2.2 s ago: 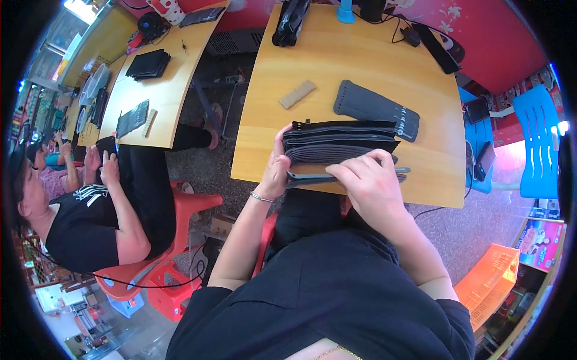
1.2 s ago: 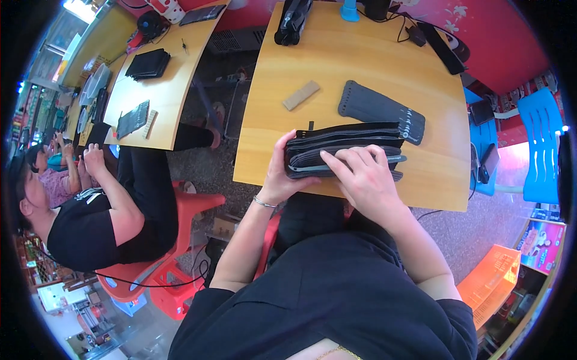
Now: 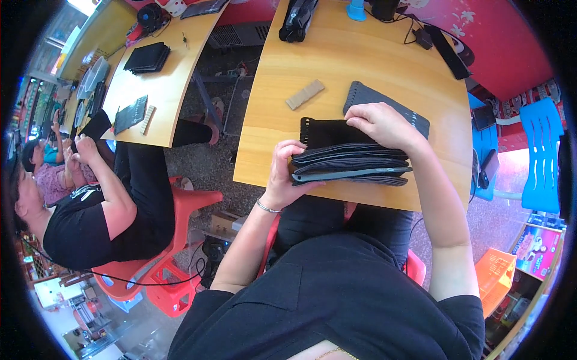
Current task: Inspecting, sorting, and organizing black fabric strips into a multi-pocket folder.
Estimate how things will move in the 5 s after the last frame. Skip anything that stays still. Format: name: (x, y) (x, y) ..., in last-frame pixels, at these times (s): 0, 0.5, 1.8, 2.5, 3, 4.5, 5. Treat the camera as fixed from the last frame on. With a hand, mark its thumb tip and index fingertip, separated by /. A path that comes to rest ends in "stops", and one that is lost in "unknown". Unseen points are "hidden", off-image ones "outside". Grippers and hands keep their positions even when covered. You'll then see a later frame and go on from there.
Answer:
stack of black and gray fabric strip sheets: (349, 164) (349, 164) (327, 167) (351, 180) (352, 200) (357, 197) (358, 196)
single black sheet of fabric strips: (345, 135) (349, 122) (478, 142) (431, 105) (441, 116) (453, 161) (453, 164)
left hand: (324, 179)/(304, 148) (323, 180)/(302, 148) (291, 185)/(274, 147) (316, 185)/(309, 160) (314, 200)/(312, 192) (320, 191)/(319, 171) (321, 190)/(319, 171)
right hand: (352, 120)/(352, 119) (363, 105)/(362, 105) (483, 130)/(473, 116) (465, 103)/(459, 98) (469, 111)/(462, 103) (473, 147)/(466, 141) (472, 154)/(466, 145)

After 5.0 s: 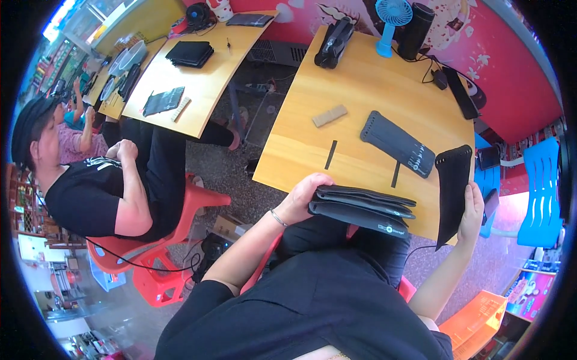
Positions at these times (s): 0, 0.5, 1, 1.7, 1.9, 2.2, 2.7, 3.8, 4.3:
single black sheet of fabric strips: (453, 193) (453, 194) (452, 191) (447, 180) (430, 169) (415, 164) (440, 164) (391, 166) (383, 173)
right hand: (471, 185)/(466, 178) (474, 189)/(471, 180) (474, 188)/(470, 179) (457, 165)/(452, 159) (441, 151)/(437, 145) (431, 148)/(426, 139) (461, 161)/(458, 150) (401, 191)/(406, 180) (398, 189)/(402, 186)

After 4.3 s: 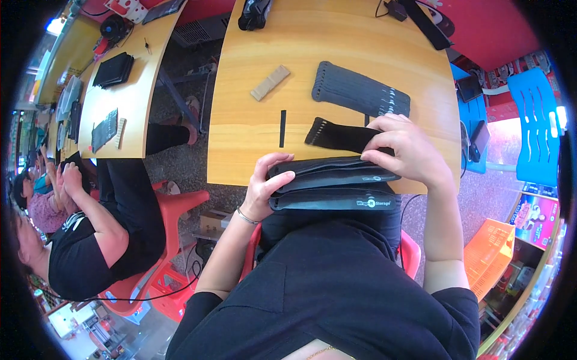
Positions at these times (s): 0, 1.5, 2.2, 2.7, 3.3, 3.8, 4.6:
stack of black and gray fabric strip sheets: (334, 184) (332, 177) (332, 181) (332, 180) (332, 184) (332, 178) (332, 168)
single black sheet of fabric strips: (349, 138) (348, 126) (347, 129) (348, 129) (348, 132) (382, 106) (438, 127)
left hand: (298, 187)/(296, 171) (301, 186)/(296, 172) (300, 186)/(296, 173) (301, 187)/(296, 173) (298, 188)/(295, 172) (298, 184)/(293, 168) (295, 179)/(288, 162)
right hand: (372, 154)/(377, 148) (368, 137)/(376, 138) (369, 143)/(380, 142) (369, 145)/(379, 141) (370, 153)/(378, 146) (398, 131)/(397, 123) (451, 133)/(470, 106)

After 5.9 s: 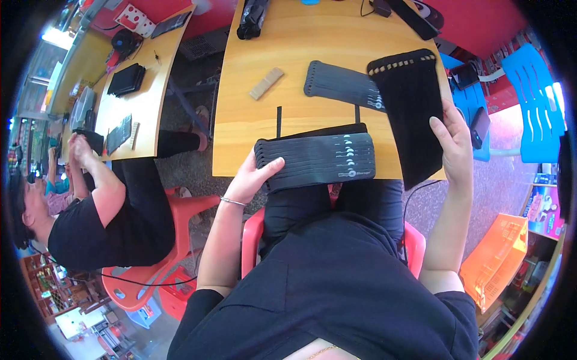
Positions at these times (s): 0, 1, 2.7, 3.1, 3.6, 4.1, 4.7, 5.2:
stack of black and gray fabric strip sheets: (316, 158) (311, 158) (315, 141) (316, 142) (314, 142) (311, 141) stops
single black sheet of fabric strips: (411, 115) (314, 162) hidden hidden hidden hidden hidden hidden
left hand: (282, 156)/(279, 143) (287, 170)/(278, 141) (297, 163)/(240, 121) (295, 162)/(239, 120) (296, 164)/(241, 120) (297, 167)/(243, 118) stops
right hand: (431, 116)/(432, 92) (350, 143)/(371, 94) (336, 168)/(332, 156) (344, 157)/(342, 150) (341, 153)/(343, 146) (340, 142)/(338, 133) (337, 144)/(337, 131) (342, 147)/(341, 136)

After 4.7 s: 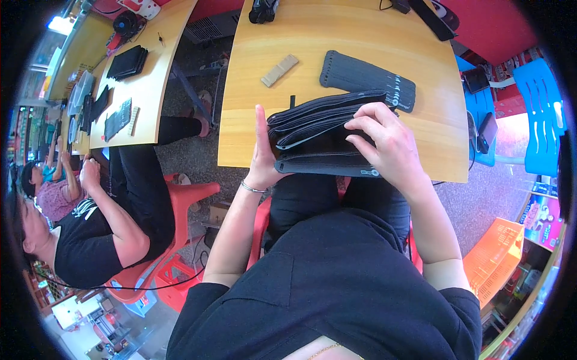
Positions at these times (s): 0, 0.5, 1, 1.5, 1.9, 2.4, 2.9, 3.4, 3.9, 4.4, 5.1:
stack of black and gray fabric strip sheets: (328, 133) (328, 132) (329, 133) (328, 135) (331, 138) (336, 140) stops
left hand: (311, 162)/(256, 104) (312, 162)/(256, 105) (312, 161)/(256, 104) (309, 158)/(257, 107) (307, 157)/(261, 109) (304, 159)/(264, 111) (301, 160)/(267, 114) (301, 162)/(269, 114) unknown
right hand: (356, 139)/(357, 126) (360, 142)/(361, 131) (361, 146)/(364, 138) (359, 147)/(364, 141) (376, 121)/(381, 111) (390, 100)/(388, 91) (389, 102)/(380, 99) (385, 106)/(378, 100) (384, 108)/(377, 100) (396, 113)/(377, 105) (391, 123)/(377, 108)

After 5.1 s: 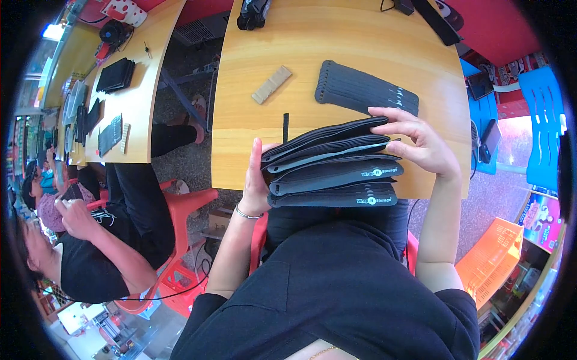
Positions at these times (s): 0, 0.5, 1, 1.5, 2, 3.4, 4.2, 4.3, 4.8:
left hand: (290, 173)/(261, 134) (300, 183)/(259, 136) (299, 180)/(257, 137) unknown
right hand: (391, 148)/(377, 131) (390, 129)/(379, 125) (393, 135)/(381, 126) (392, 138)/(381, 129) (388, 136)/(383, 134) (397, 168)/(401, 151) (404, 144)/(405, 132) (402, 140)/(403, 130) (386, 140)/(391, 124)

